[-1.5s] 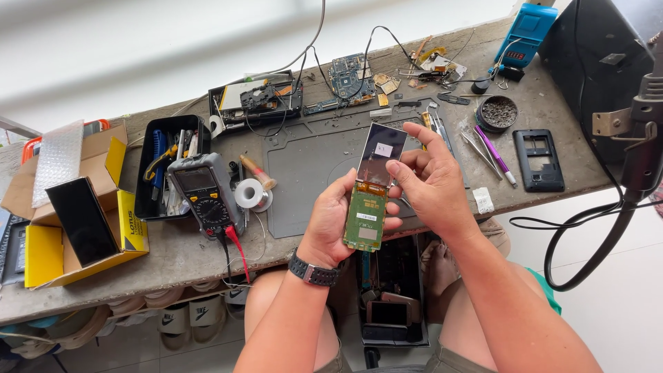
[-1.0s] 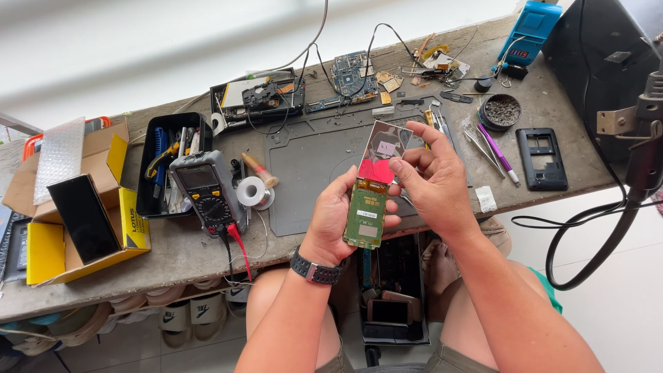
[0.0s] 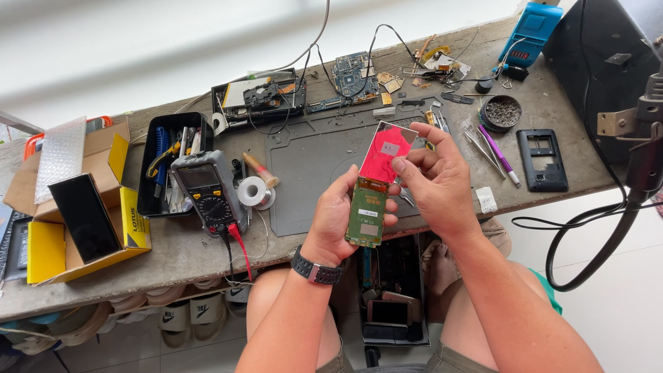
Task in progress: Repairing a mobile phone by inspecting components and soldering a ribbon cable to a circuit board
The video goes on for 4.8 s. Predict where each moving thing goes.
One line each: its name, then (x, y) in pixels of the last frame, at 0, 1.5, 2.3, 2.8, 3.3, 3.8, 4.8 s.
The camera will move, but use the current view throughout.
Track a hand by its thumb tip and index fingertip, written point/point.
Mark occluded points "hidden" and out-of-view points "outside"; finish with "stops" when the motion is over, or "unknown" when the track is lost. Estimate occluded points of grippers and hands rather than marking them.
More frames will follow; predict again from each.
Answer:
green phone circuit board with attached screen: (374, 184) (375, 177) (369, 175) (377, 178) (370, 186) (348, 187) (343, 191)
left hand: (358, 165)/(388, 178) (374, 198)/(367, 147) (367, 202)/(342, 140) (372, 197)/(357, 146) (379, 203)/(366, 161) (342, 175)/(343, 159) (339, 180)/(314, 155)
right hand: (395, 162)/(413, 126) (404, 201)/(418, 135) (404, 201)/(419, 138) (409, 183)/(417, 133) (356, 211)/(369, 149) (358, 209)/(357, 186) (364, 191)/(360, 184)

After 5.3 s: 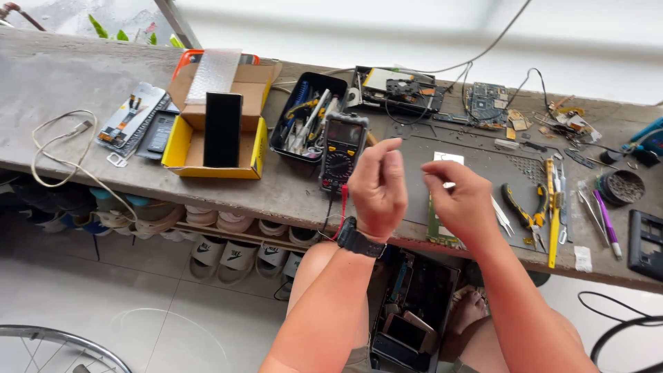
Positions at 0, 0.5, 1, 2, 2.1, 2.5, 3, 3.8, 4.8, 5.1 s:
flux syringe with orange tip: (379, 147) (378, 142) (491, 173) (489, 167) (490, 168) (478, 169) (387, 141) (365, 129) (470, 265) (504, 308)
small black-handled screwdriver: (372, 142) (372, 142) (372, 142) (372, 142) (372, 142) (372, 142) (360, 133) (343, 121) (380, 238) (403, 311)
left hand: (392, 156)/(402, 143) (357, 148)/(365, 134) (445, 190)/(463, 160) (495, 183)/(495, 171) (498, 184)/(497, 172) (484, 186)/(483, 173) (403, 153)/(400, 142) (372, 142)/(367, 130) (514, 267)/(508, 277) (492, 306)/(488, 302)
right hand: (428, 176)/(424, 169) (390, 160)/(384, 158) (513, 175)/(514, 175) outside outside (635, 192)/(631, 188) (461, 164)/(460, 160) (381, 146)/(376, 150) (559, 239)/(541, 232) (394, 333)/(397, 297)

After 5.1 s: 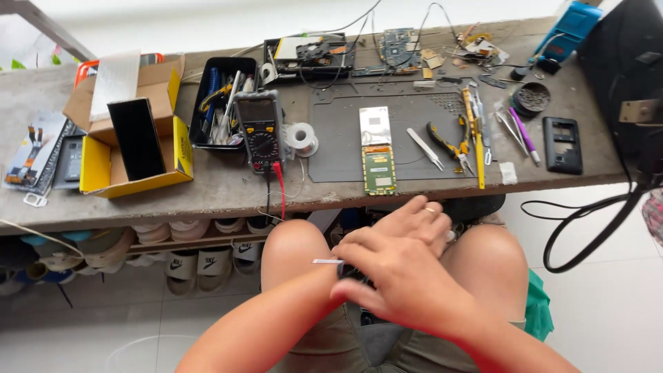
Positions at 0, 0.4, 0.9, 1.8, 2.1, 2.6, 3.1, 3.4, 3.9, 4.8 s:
flux syringe with orange tip: (449, 236) (445, 236) (440, 210) (428, 158) (459, 154) (425, 152) (389, 129) (385, 130) (389, 127) (380, 126)
small black-handled screwdriver: (338, 263) (341, 300) (388, 229) (461, 118) (495, 111) (454, 110) (418, 77) (399, 93) (400, 88) (391, 87)
left hand: (439, 238)/(436, 234) (418, 236)/(429, 234) (403, 221)/(406, 208) (432, 172)/(405, 149) (387, 209)/(387, 178) (383, 191)/(388, 181) (387, 193)/(393, 177) (392, 188)/(395, 174) (387, 186)/(389, 171) (383, 185)/(387, 170)
right hand: (337, 285)/(336, 252) (349, 318)/(343, 286) (454, 216)/(425, 203) (464, 115)/(450, 117) (501, 99)/(479, 113) (468, 97)/(441, 114) (430, 68)/(405, 114) (430, 72)/(396, 97) (403, 91)/(402, 86) (396, 91)/(394, 88)

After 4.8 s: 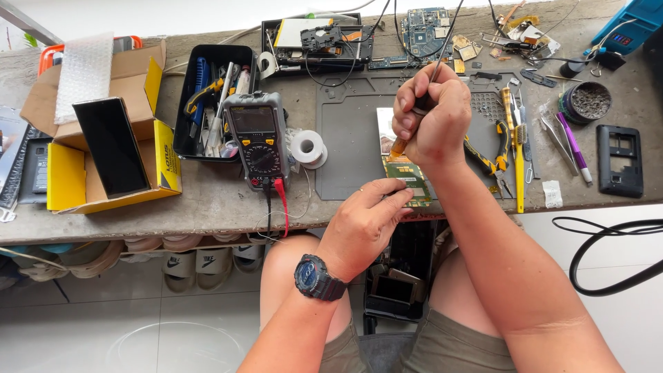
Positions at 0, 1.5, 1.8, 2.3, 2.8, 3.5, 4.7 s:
small black-handled screwdriver: (426, 95) (423, 99) (422, 101) (421, 103) (421, 104) (426, 107) (432, 107)
right hand: (427, 94)/(424, 91) (422, 100)/(419, 98) (421, 103)/(416, 101) (420, 102)/(414, 103) (421, 95)/(413, 103) (426, 97)/(419, 106) (431, 99)/(423, 106)

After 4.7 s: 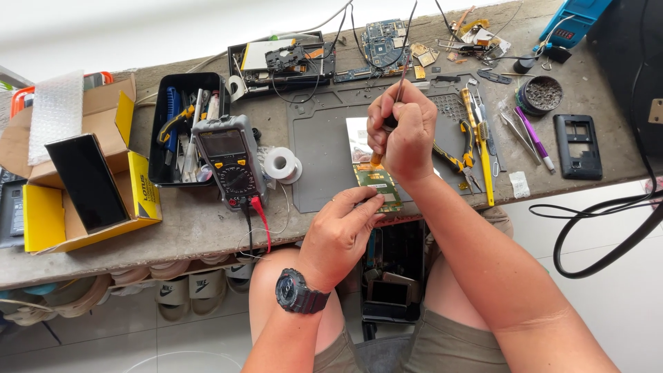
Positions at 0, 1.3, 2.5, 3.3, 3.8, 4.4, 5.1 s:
flux syringe with orange tip: (380, 149) (386, 152) (390, 151) (390, 145) (392, 137) (350, 145) (309, 153)
small black-handled screwdriver: (394, 114) (398, 117) (400, 116) (404, 107) (396, 89) (286, 112) (283, 121)
left hand: (381, 211)/(385, 197) (379, 213)/(381, 198) (379, 214)/(380, 198) (378, 213)/(378, 198) (401, 230)/(388, 209) (414, 257)/(408, 266) (400, 233)/(407, 227)
right hand: (392, 106)/(385, 114) (396, 109)/(389, 117) (397, 108)/(390, 117) (403, 99)/(394, 106) (395, 83)/(380, 71) (289, 122)/(291, 117) (391, 138)/(388, 136)

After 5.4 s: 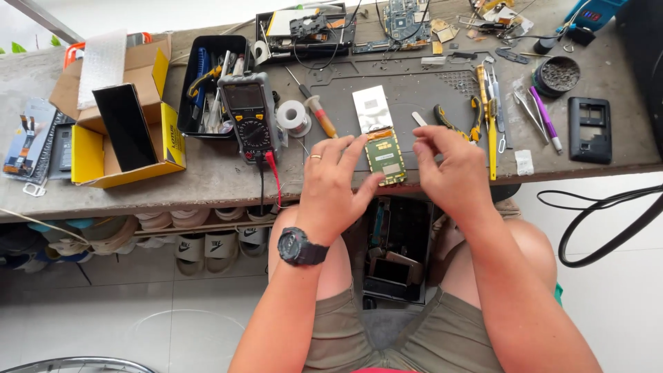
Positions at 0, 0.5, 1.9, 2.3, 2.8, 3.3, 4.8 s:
small yellow craft knife: (483, 84) (483, 84) (485, 85) (495, 83) (497, 74) stops
left hand: (383, 178)/(364, 137) (390, 191)/(373, 139) (386, 193)/(371, 140) (386, 192)/(371, 140) (385, 193)/(372, 141) (399, 197)/(373, 138) (383, 177)/(377, 169)
right hand: (419, 144)/(416, 134) (412, 177)/(409, 145) (453, 141)/(465, 147) (462, 138)/(476, 144) (459, 130)/(477, 137) (446, 130)/(450, 132) outside

